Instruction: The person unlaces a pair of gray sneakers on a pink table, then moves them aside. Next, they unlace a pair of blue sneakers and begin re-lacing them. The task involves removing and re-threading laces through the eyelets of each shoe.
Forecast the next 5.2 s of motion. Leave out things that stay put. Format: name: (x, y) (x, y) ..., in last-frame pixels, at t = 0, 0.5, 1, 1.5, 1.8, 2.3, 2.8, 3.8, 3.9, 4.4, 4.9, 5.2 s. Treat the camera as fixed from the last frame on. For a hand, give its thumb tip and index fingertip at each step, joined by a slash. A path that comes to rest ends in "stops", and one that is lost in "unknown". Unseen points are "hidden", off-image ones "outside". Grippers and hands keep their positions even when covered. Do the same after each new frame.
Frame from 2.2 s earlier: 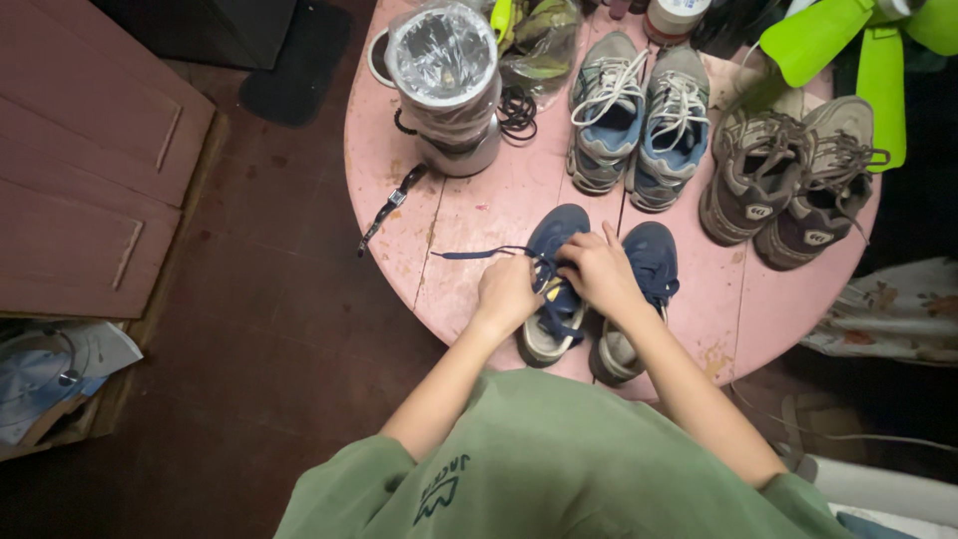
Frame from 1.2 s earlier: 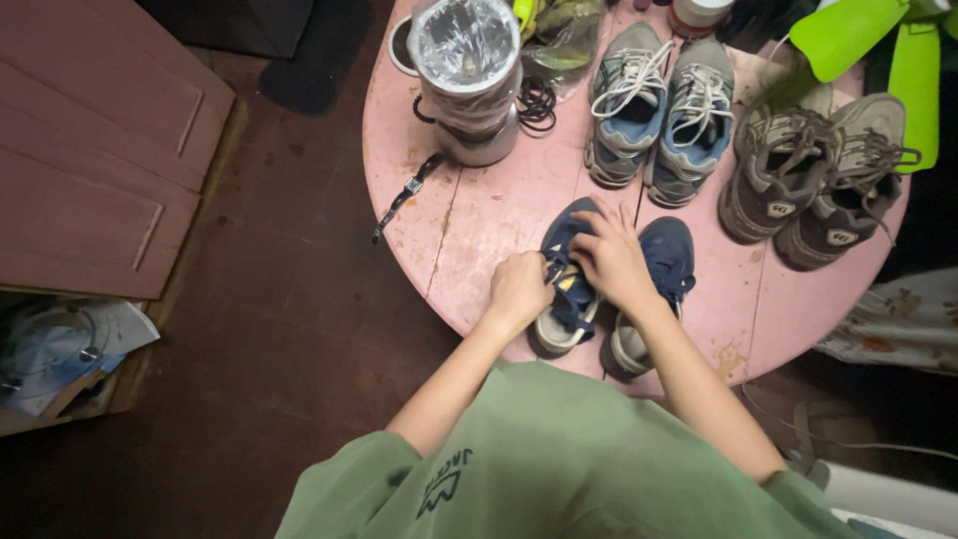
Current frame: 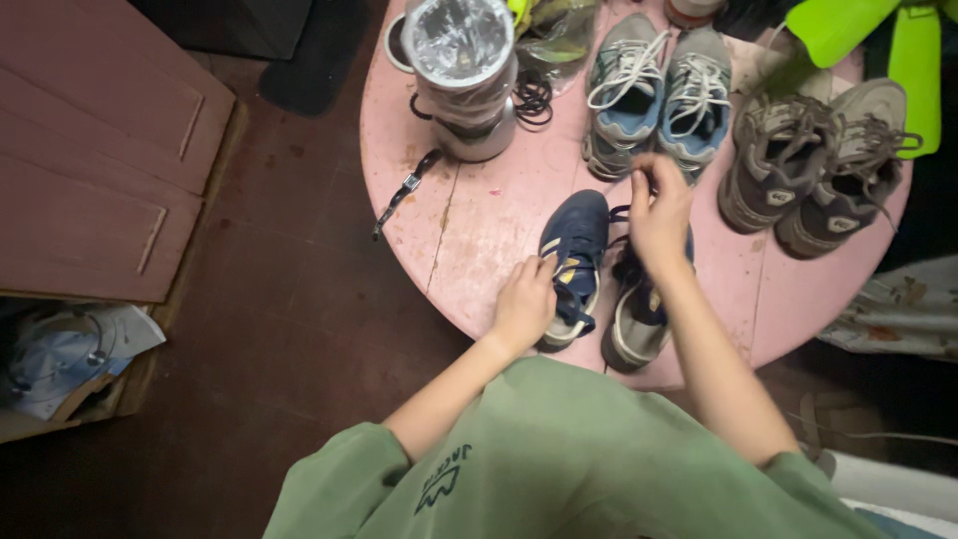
navy blue shoelace: (599, 246) (595, 252) (580, 306) (580, 267) (579, 264) (585, 267) (587, 263) (587, 269) (588, 266) (588, 271) (567, 272) (567, 263)
left hand: (550, 288)/(552, 258) (566, 263)/(579, 245) (576, 254)/(579, 246) (572, 256)/(581, 248) (574, 250)/(576, 247) (594, 268)/(590, 256) (590, 253)/(588, 244) (592, 259)/(596, 259) (583, 252)/(593, 248) (598, 256)/(609, 251) (580, 226)/(590, 215) (579, 215)/(596, 198)
right hand: (634, 183)/(632, 168) (612, 255)/(611, 239) (597, 282)/(573, 251) (590, 259)/(603, 260) (582, 272)/(600, 262) (592, 274)/(602, 264) (594, 278)/(606, 265) (595, 285)/(610, 291) stops

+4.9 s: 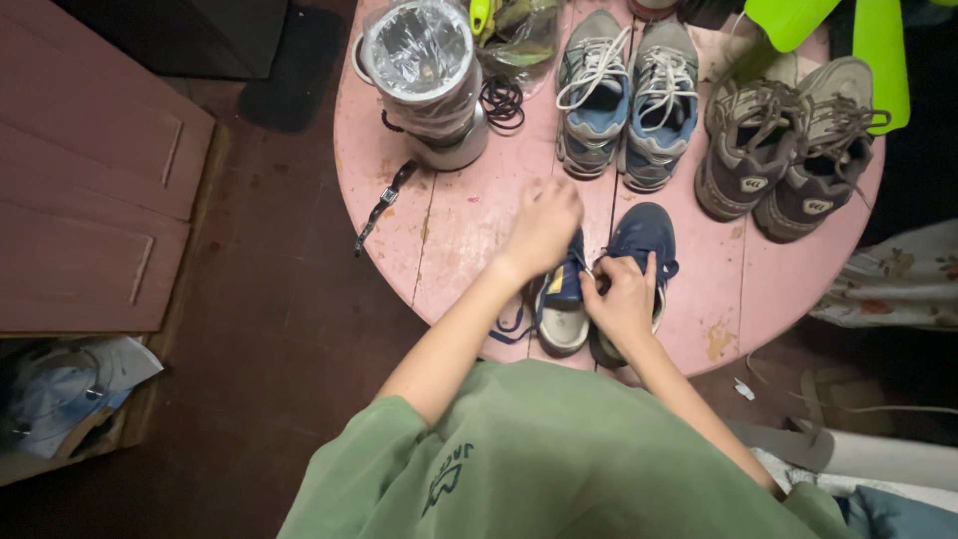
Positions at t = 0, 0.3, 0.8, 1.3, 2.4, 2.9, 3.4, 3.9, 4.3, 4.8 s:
navy blue shoelace: (551, 269) (549, 261) (547, 263) (543, 256) (536, 261) (542, 251) (546, 252) (550, 250) (558, 250) (562, 250)
left hand: (561, 223)/(570, 212) (558, 213)/(574, 194) (575, 231)/(585, 217) (585, 256)/(594, 246) (555, 167)/(558, 158) (553, 281)/(530, 269) (538, 286)/(536, 271) (539, 282)/(532, 274) (544, 283)/(536, 278) (546, 280)/(541, 280)
right hand: (583, 277)/(596, 282) (579, 281)/(596, 284) (584, 289)/(594, 290) (582, 291)/(593, 287) (586, 278)/(587, 271) (572, 260)/(572, 253) (568, 252)/(572, 244) (579, 254)/(586, 247) (581, 255)/(595, 250) (590, 245)/(611, 239)

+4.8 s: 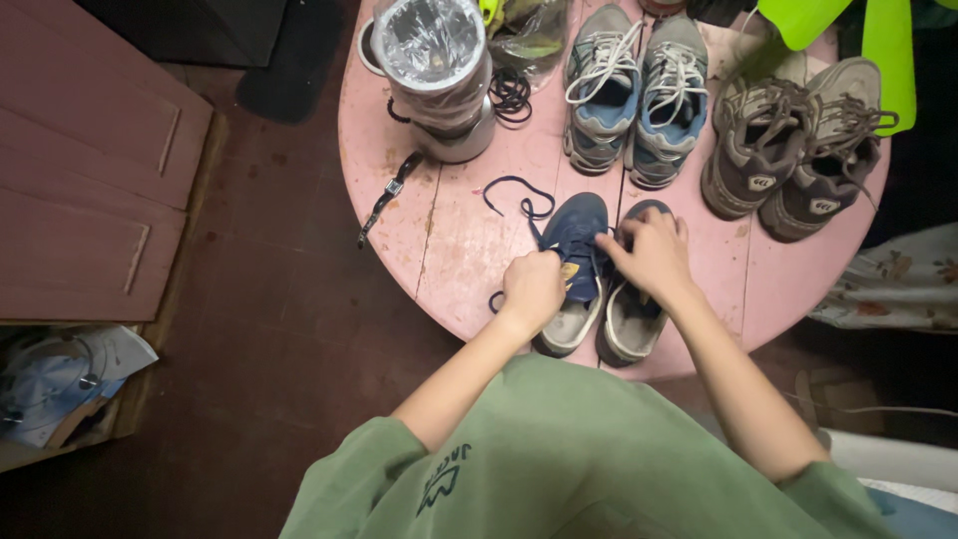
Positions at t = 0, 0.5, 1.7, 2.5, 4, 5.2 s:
left hand: (557, 275)/(551, 276) (551, 275)/(549, 274) (552, 275)/(546, 275) (553, 276)/(547, 276) (555, 285)/(555, 263) (541, 293)/(523, 236)
right hand: (602, 241)/(622, 236) (629, 231)/(645, 217) (605, 274)/(608, 259) (616, 259)/(618, 249) (580, 259)/(577, 246) (589, 220)/(592, 215)

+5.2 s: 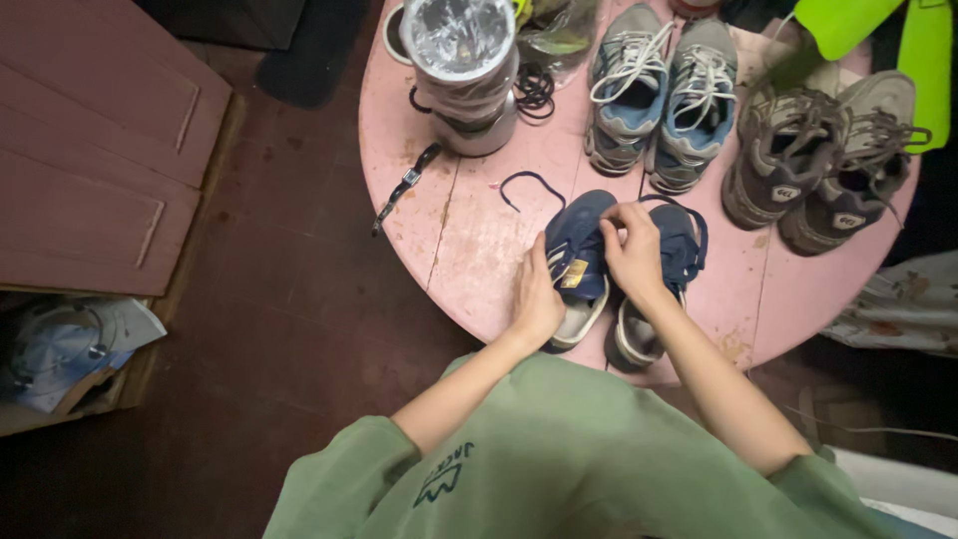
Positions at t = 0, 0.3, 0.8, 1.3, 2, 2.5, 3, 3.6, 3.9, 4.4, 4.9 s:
navy blue shoelace: (588, 237) (583, 236) (594, 244) (589, 237) (590, 240) (630, 208) (619, 232) (625, 215) (624, 212) (632, 258) (608, 274)
right hand: (603, 220)/(606, 215) (582, 250)/(577, 240) (639, 208)/(634, 191) (593, 233)/(592, 226) (585, 245)/(581, 236) (638, 200)/(647, 163) (589, 219)/(590, 209) (602, 252)/(606, 237) (599, 244)/(603, 211) (702, 223)/(685, 181) (597, 239)/(597, 230)

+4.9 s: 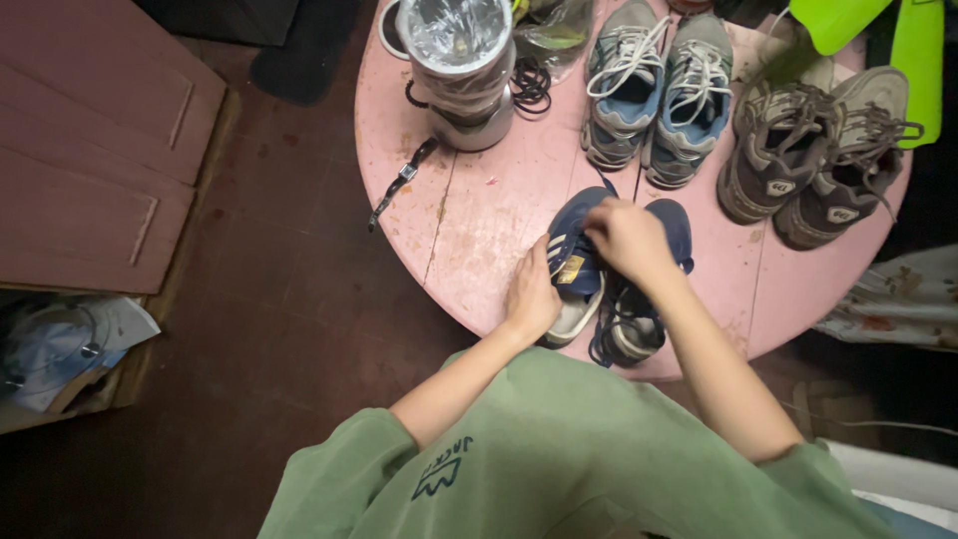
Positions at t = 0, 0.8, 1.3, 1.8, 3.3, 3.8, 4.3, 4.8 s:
navy blue shoelace: (602, 269) (599, 266) (588, 253) (601, 249) (602, 258) (603, 255) (596, 253) (602, 262)
left hand: (545, 289)/(541, 236) (543, 287)/(547, 239) (564, 242)/(568, 233) (575, 244)/(581, 234) (563, 254)/(566, 252) (573, 252)/(576, 242) (556, 252)/(559, 242) (577, 256)/(571, 252)
right hand: (590, 234)/(590, 226) (601, 241)/(601, 236) (566, 307)/(590, 264) (597, 293)/(597, 279) (589, 310)/(596, 283) (599, 305)/(593, 281) (593, 318)/(602, 291) (623, 272)/(622, 264)

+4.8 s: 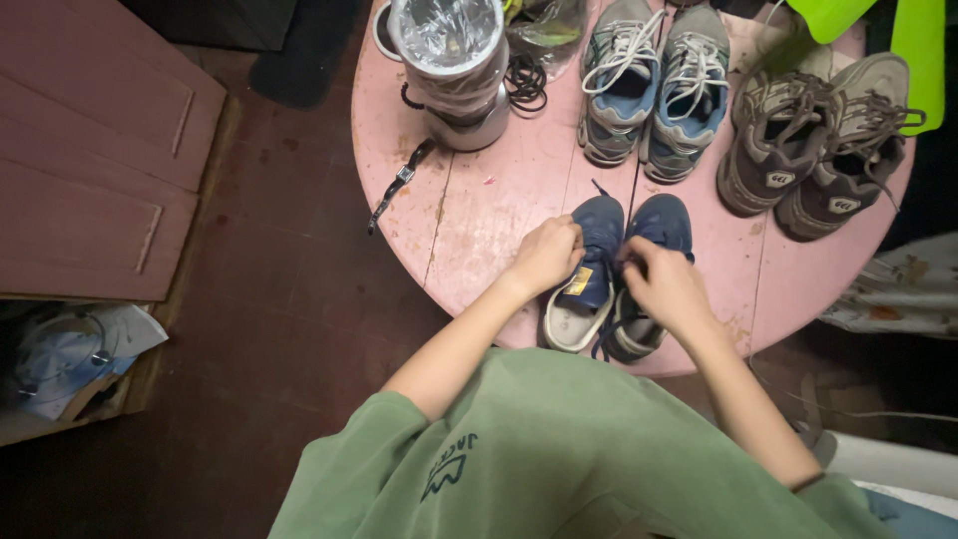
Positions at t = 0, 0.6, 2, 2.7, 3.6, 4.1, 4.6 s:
navy blue shoelace: (605, 258) (606, 252) (590, 253) (582, 251) (580, 249) stops
left hand: (579, 252)/(574, 248) (587, 241)/(584, 242) (562, 258)/(566, 244) (560, 250)/(564, 240) (570, 250)/(566, 239) (560, 245)/(560, 236) (558, 252)/(562, 243)
right hand: (626, 267)/(625, 259) (596, 267)/(601, 261) (573, 259)/(579, 251) (568, 260)/(574, 249) (572, 255)/(574, 241) (567, 248)/(568, 243) (566, 249)/(566, 244)

